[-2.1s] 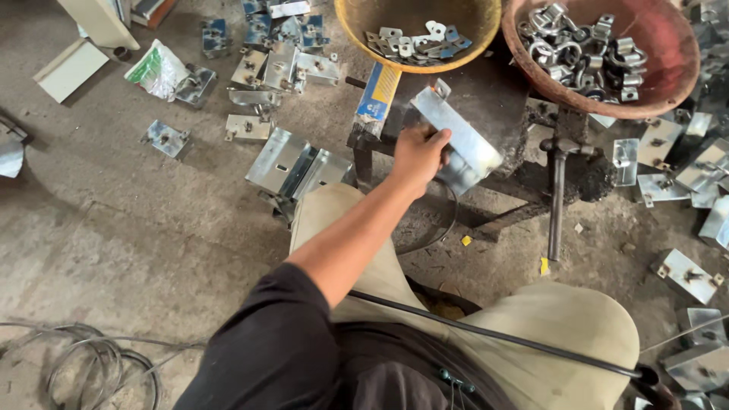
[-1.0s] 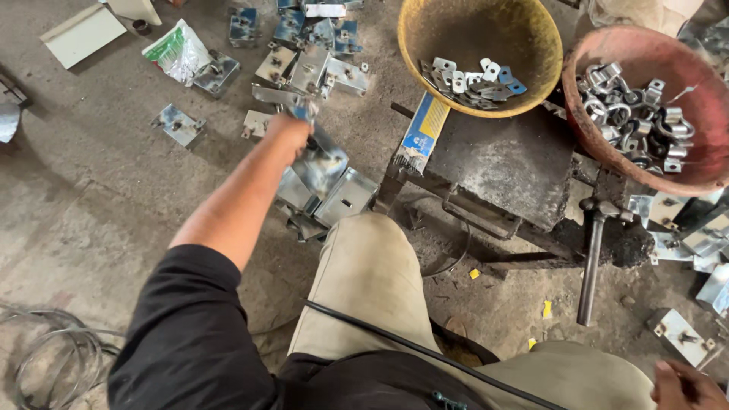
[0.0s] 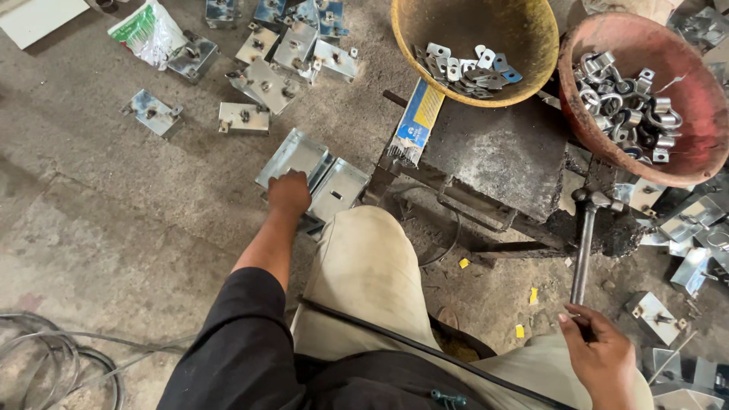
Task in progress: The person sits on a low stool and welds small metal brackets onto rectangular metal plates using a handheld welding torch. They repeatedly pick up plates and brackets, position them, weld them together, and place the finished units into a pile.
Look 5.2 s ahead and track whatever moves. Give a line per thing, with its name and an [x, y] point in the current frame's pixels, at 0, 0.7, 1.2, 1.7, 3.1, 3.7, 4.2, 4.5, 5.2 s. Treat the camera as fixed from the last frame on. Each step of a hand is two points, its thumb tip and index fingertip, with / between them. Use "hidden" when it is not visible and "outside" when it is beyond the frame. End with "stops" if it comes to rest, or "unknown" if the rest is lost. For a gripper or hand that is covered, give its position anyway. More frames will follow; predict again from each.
slotted rectangular metal plate: [292, 161] [457, 191] [493, 193] [508, 192] stops
metal ring with clamp bracket: hidden hidden hidden hidden [631, 139] [659, 154] [555, 231] [515, 192] [509, 192]
left hand: [301, 185]/[300, 181] [420, 181]/[417, 183] [501, 222]/[489, 212] [600, 190]/[589, 180] [632, 154]/[633, 128] [661, 163]/[648, 156] [577, 205]/[569, 209] [534, 170]/[526, 169] [523, 175]/[522, 170]
right hand: [563, 316]/[570, 305] [544, 278]/[543, 270] [526, 280]/[527, 273] [522, 279]/[523, 268] [530, 275]/[531, 264] [537, 263]/[535, 253] [549, 268]/[574, 252] [572, 286]/[598, 274] [577, 291]/[591, 277]

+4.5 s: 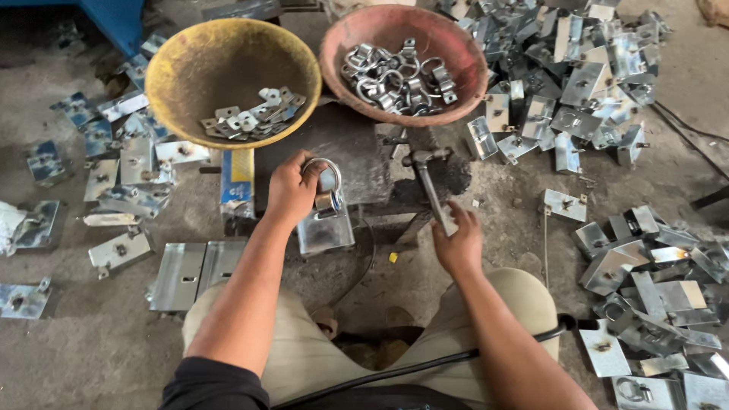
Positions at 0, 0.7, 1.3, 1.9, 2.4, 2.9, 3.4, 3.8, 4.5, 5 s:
slotted rectangular metal plate: [325, 219] [325, 219] [325, 219] [325, 219] [325, 219] [330, 221] [329, 173] [328, 172] [331, 166] [331, 164]
metal ring with clamp bracket: [326, 189] [327, 189] [325, 193] [326, 189] [328, 194] [331, 200] [329, 165] stops
ball-peen hammer: [429, 188] [433, 185] [416, 189] [343, 235] [465, 252] [394, 206] [447, 190] [441, 181] stops
black welding electrode holder: [579, 323] [579, 323] hidden hidden hidden hidden hidden hidden [590, 319] [522, 232]
left hand: [325, 164]/[322, 166] [328, 169]/[327, 166] [323, 173]/[317, 155] [319, 172]/[310, 164] [322, 173]/[310, 162] [326, 184]/[320, 173] [338, 210]/[345, 206] [331, 169]/[324, 153] [329, 155]/[320, 149] [320, 155]/[320, 149]
right hand: [436, 226]/[448, 203] [449, 224]/[455, 205] [434, 229]/[441, 219] [386, 264]/[392, 248] [469, 264]/[459, 237] [439, 233]/[450, 217] [460, 222]/[467, 200] [518, 239]/[528, 215] [586, 304]/[582, 299] [554, 219]/[521, 207]

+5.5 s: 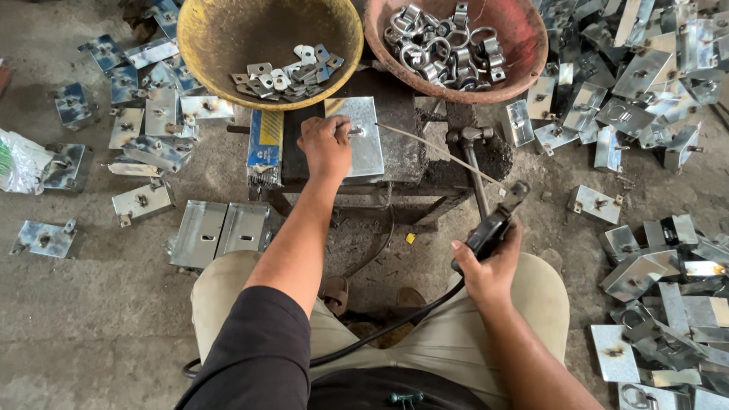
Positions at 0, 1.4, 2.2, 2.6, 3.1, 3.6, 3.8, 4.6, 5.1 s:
slotted rectangular metal plate: [354, 138] [355, 133] [354, 132] [354, 129] [353, 134] [343, 136] [346, 142] [363, 142] [349, 153]
metal ring with clamp bracket: [355, 132] hidden hidden hidden [355, 127] [346, 128] [362, 133] [359, 125] [351, 153]
black welding electrode holder: [487, 231] [468, 230] [465, 232] [463, 227] [496, 225] [495, 230] [503, 231] [499, 237] [483, 227]
left hand: [347, 127]/[348, 124] [344, 125]/[346, 123] [337, 127]/[329, 121] [339, 118]/[335, 115] [327, 128]/[311, 117] [373, 175]/[321, 150] [314, 161]/[327, 152] [321, 183]/[368, 172] [307, 188]/[301, 129]
right hand: [456, 244]/[490, 226] [436, 243]/[469, 222] [434, 243]/[471, 216] [432, 245]/[446, 227] [495, 217]/[501, 209] [495, 220]/[496, 216] [509, 218]/[503, 217] [513, 221]/[506, 218] [457, 239]/[493, 211]

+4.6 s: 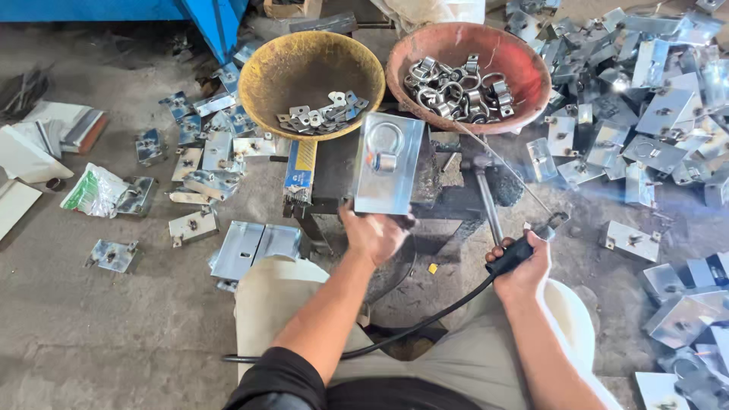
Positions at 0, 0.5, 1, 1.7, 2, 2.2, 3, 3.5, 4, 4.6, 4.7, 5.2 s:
slotted rectangular metal plate: [388, 163] [377, 175] [374, 172] [379, 170] [380, 174] [379, 173] [379, 170] [386, 176] stops
metal ring with clamp bracket: [385, 148] [379, 174] [377, 172] hidden hidden hidden hidden [388, 174] stops
black welding electrode holder: [519, 251] [501, 238] [488, 240] [487, 241] [487, 242] [492, 241] [498, 238] [404, 259] [330, 276] [327, 268] stops
left hand: [351, 198]/[393, 190] [340, 205]/[337, 155] [334, 205]/[334, 156] [339, 201]/[338, 154] [343, 206]/[339, 156] [341, 204]/[337, 156] [344, 203]/[340, 148] [432, 299]/[428, 275] [436, 292]/[434, 268] [441, 278]/[438, 255] [441, 274]/[439, 250] [442, 266]/[438, 241]
right hand: [531, 235]/[525, 233] [475, 248]/[511, 224] [462, 256]/[499, 225] [462, 256]/[487, 228] [463, 258]/[490, 230] [467, 256]/[493, 230] [471, 245]/[498, 229] [413, 279]/[422, 249] [343, 293]/[327, 261] [338, 286]/[325, 256] stops

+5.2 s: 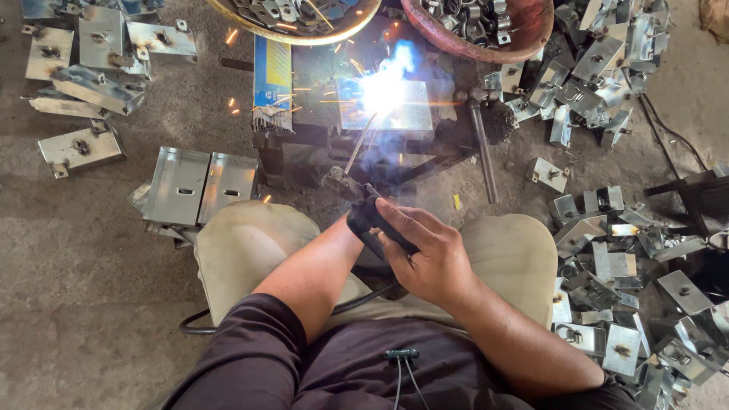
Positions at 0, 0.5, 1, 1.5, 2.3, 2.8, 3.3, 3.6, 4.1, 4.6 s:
black welding electrode holder: [372, 215] [368, 214] [370, 213] [567, 176] [522, 187] stops
small flat metal tab with hole: hidden hidden hidden hidden hidden hidden outside outside [323, 20] [354, 69]
left hand: [423, 210]/[415, 184] [425, 205]/[418, 180] [422, 212]/[417, 186] [415, 225]/[414, 184] [294, 13]/outside [289, 23]/[284, 10] outside outside [321, 29]/[311, 15] [366, 69]/[360, 70]
right hand: [381, 236]/[378, 201] [380, 237]/[375, 198] [380, 233]/[381, 196] [610, 173]/[557, 151] [551, 188]/[518, 176] [543, 185]/[509, 175] stops

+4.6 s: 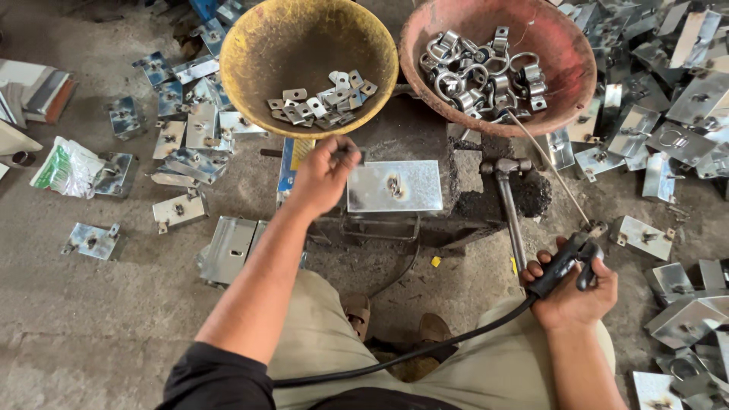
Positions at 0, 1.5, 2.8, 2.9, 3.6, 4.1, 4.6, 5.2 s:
black welding electrode holder: [564, 261] [517, 319] [498, 305] [498, 306] [495, 306] [494, 304] [434, 360] [298, 359]
small flat metal tab with hole: [347, 155] [363, 211] stops
left hand: [358, 154]/[355, 154] [362, 201]/[367, 210] [362, 197]/[367, 201] [362, 200]/[367, 202] [362, 201]/[367, 207] [361, 202]/[366, 206] [399, 219]/[395, 230] [419, 303]/[409, 295]
right hand: [597, 262]/[558, 241] [477, 334]/[538, 296] [467, 325]/[502, 276] [466, 325]/[505, 275] [464, 327]/[499, 277] [465, 322]/[497, 280] [428, 374]/[450, 336] [315, 387]/[303, 365]

